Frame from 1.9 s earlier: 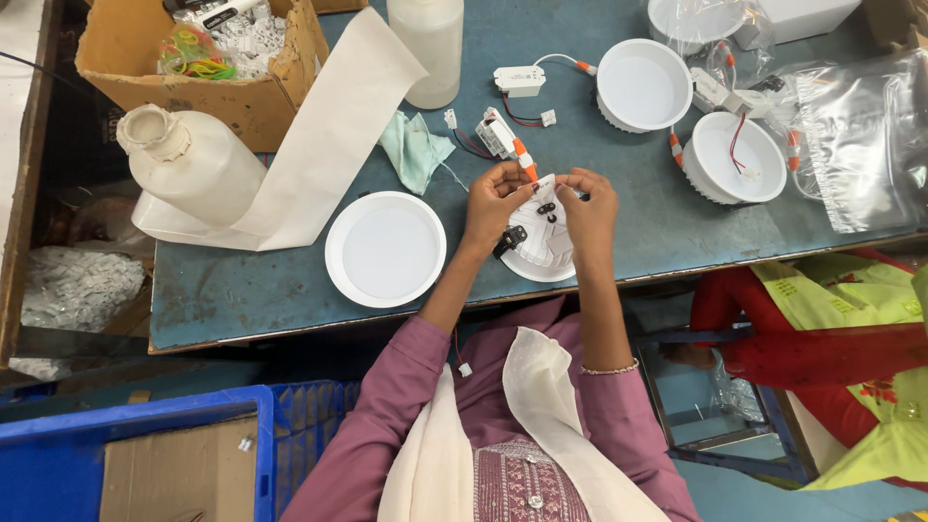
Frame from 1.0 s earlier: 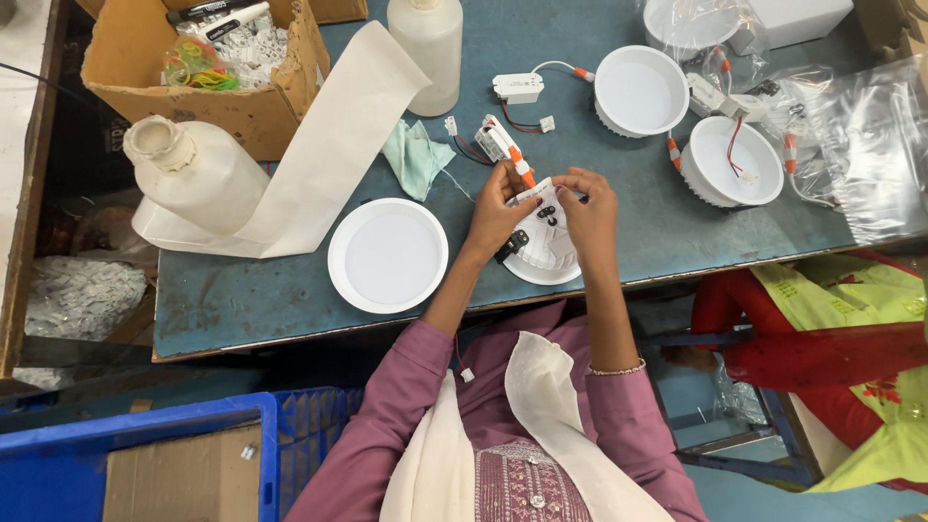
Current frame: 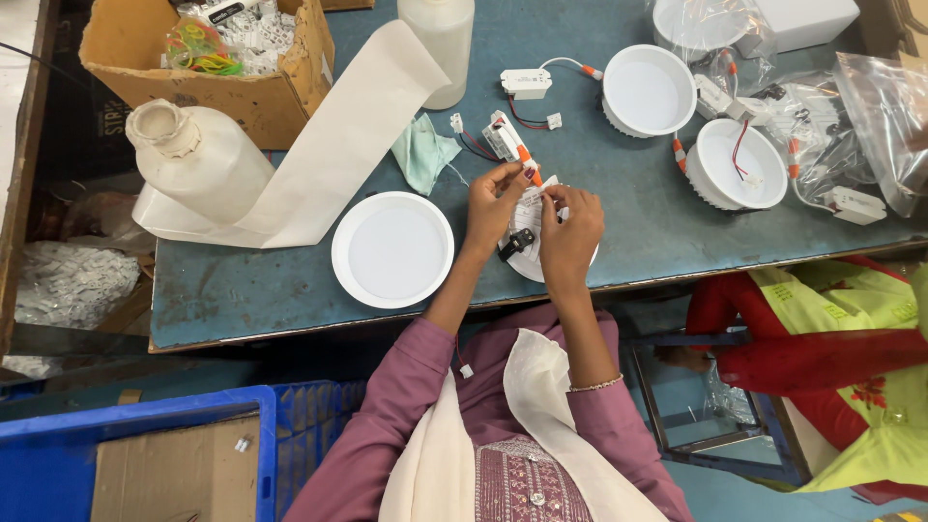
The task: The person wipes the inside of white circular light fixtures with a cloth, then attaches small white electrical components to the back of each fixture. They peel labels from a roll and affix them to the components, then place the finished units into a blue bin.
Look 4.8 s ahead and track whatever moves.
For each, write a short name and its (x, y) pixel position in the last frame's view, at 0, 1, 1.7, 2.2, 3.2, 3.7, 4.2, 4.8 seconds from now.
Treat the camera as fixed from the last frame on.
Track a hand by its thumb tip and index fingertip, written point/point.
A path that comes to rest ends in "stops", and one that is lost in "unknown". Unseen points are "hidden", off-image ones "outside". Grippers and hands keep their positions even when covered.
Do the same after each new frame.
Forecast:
white round light fixture with wired driver: (531, 239) (526, 232) (528, 233) (528, 236) (544, 235) (550, 232) (617, 227) (723, 196)
left hand: (527, 174)/(533, 171) (525, 177)/(531, 170) (532, 180)/(535, 171) (525, 178)/(529, 162) (534, 191)/(536, 183) (543, 188)/(544, 185) (541, 190)/(546, 185) (345, 219)/(336, 194)
right hand: (544, 198)/(547, 193) (539, 197)/(542, 192) (541, 193)/(548, 187) (537, 188)/(544, 186) (569, 183)/(567, 180) (609, 194)/(592, 199) (645, 204)/(640, 193) (716, 237)/(724, 228)

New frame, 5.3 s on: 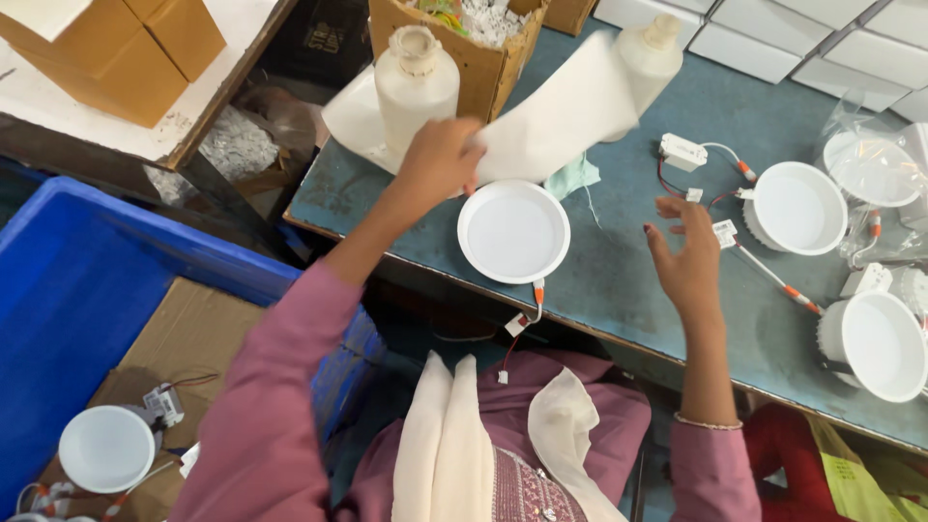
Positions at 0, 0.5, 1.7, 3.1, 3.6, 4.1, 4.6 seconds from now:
long white label backing strip: (508, 142) (433, 227) (419, 246) (419, 219) stops
small white printed label: hidden hidden (380, 186) (453, 188) (549, 260) (595, 286) (741, 351)
left hand: (481, 151)/(474, 160) (369, 220)/(380, 215) (375, 193)/(348, 169) (415, 214)/(416, 203) (528, 260)/(532, 262) (561, 290)/(565, 267) (545, 336)/(564, 328)
right hand: (651, 228)/(665, 203) (476, 196)/(469, 179) (380, 188)/(381, 185) (469, 193)/(467, 187) (550, 284)/(565, 264) (622, 296)/(625, 295) (766, 368)/(767, 363)

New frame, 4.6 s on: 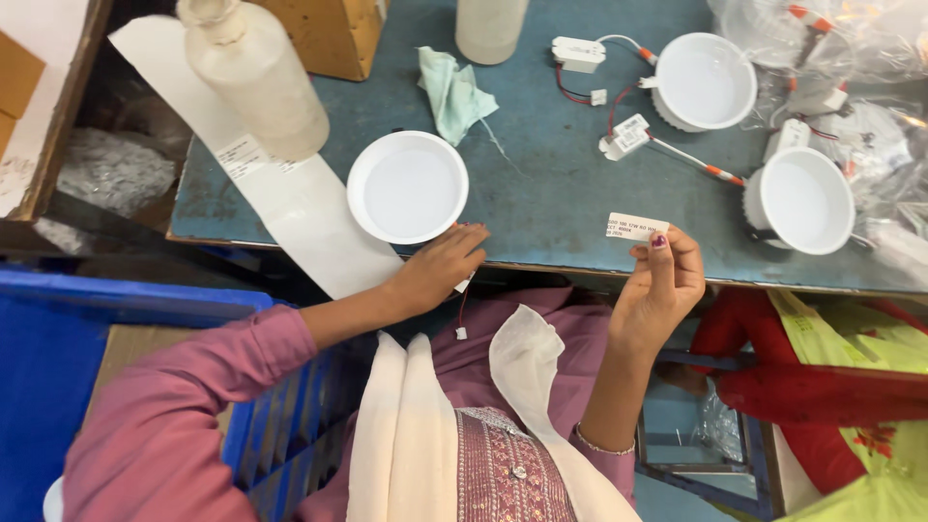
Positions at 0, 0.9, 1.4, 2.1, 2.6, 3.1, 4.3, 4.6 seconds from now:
white round light fixture with wired driver: (407, 187) (457, 176) (550, 180) (545, 198) stops
small white printed label: (635, 228) (680, 255) (671, 260) (634, 239) (596, 202) (553, 189) (547, 184) (547, 184)
left hand: (463, 270)/(477, 256) (538, 90)/(529, 97) (562, 109)/(568, 105) (561, 180)/(584, 109) (542, 159)/(544, 157) (537, 180)/(534, 177) (537, 174)/(528, 170) (537, 174)/(527, 171)
right hand: (660, 237)/(660, 232) (707, 268)/(705, 265) (698, 268)/(697, 265) (660, 244)/(657, 239) (615, 210)/(614, 203) (578, 206)/(576, 194) (563, 198)/(566, 195) (562, 197)/(566, 194)

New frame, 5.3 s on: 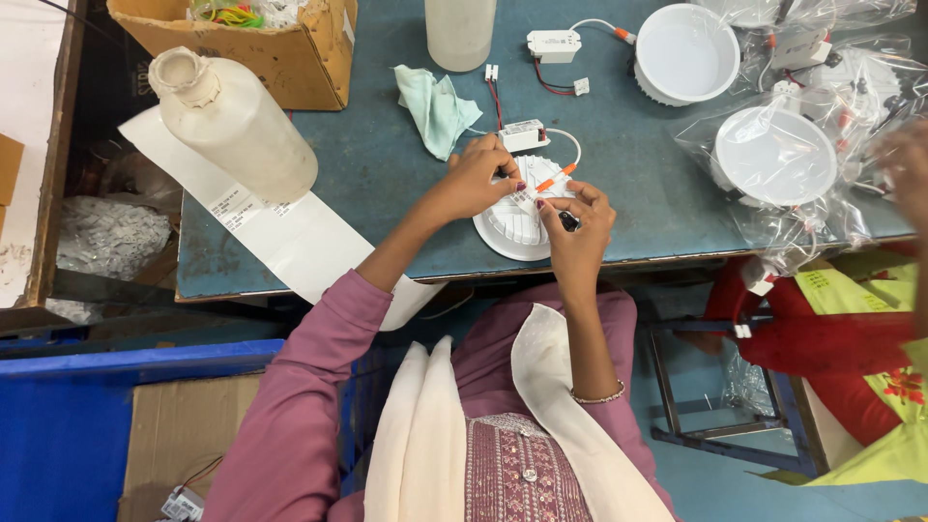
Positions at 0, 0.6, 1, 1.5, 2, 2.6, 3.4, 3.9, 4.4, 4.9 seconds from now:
white round light fixture with wired driver: (523, 209) (528, 212) (538, 212) (536, 211) (535, 212) (535, 218) (532, 212) (541, 214) (560, 194) (640, 164)
left hand: (517, 190)/(513, 186) (526, 187)/(518, 181) (539, 206)/(530, 203) (535, 208)/(529, 201) (529, 208)/(524, 201) (524, 201)/(512, 199) (522, 191)/(514, 192) (528, 169)/(519, 181) (625, 84)/(594, 111) (754, 257)/(774, 235)
right hand: (539, 207)/(544, 202) (539, 206)/(544, 199) (540, 206)/(545, 198) (539, 207)/(544, 200) (557, 202)/(551, 186) (521, 180)/(514, 167) (551, 178)/(544, 161) (526, 283)/(545, 222) (576, 227)/(593, 179) (655, 188)/(660, 187)

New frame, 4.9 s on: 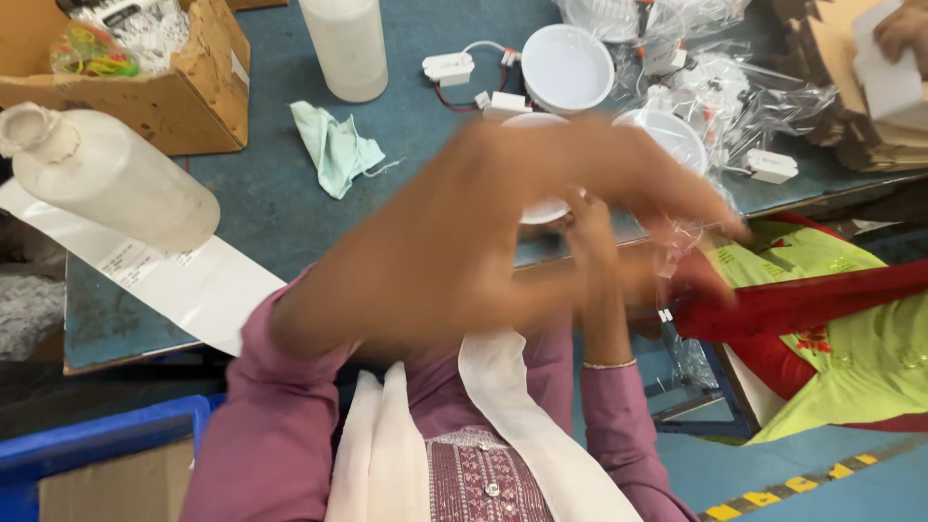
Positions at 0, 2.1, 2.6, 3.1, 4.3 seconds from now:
white round light fixture with wired driver: (542, 168) hidden hidden hidden (598, 113)
white round light fixture with wired driver: hidden outside outside outside (316, 149)
left hand: (588, 237)/(607, 215) outside outside outside (257, 126)/(245, 134)

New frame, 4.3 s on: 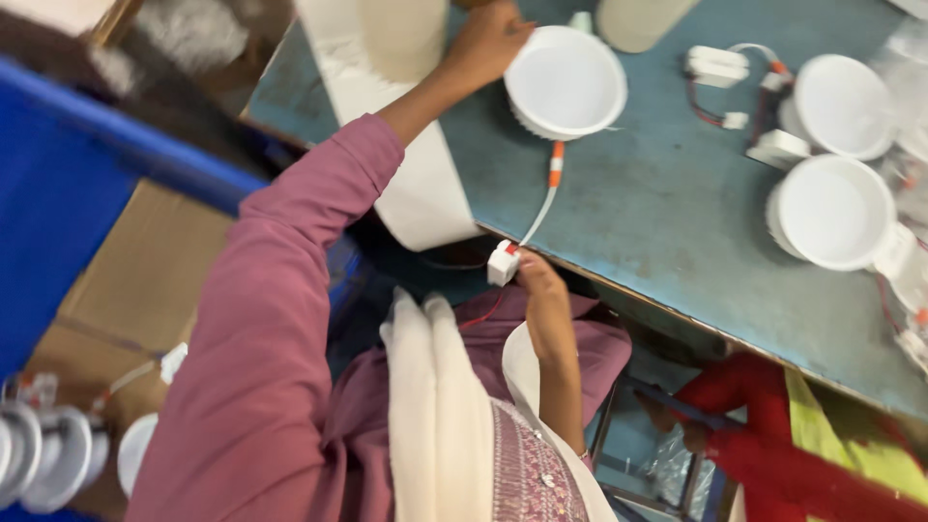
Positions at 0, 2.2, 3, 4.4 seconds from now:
white round light fixture with wired driver: (138, 454) hidden (684, 145) (660, 157)
right hand: (526, 261)/(514, 251) (511, 340)/(552, 278) (627, 304)/(630, 270) (759, 269)/(735, 258)

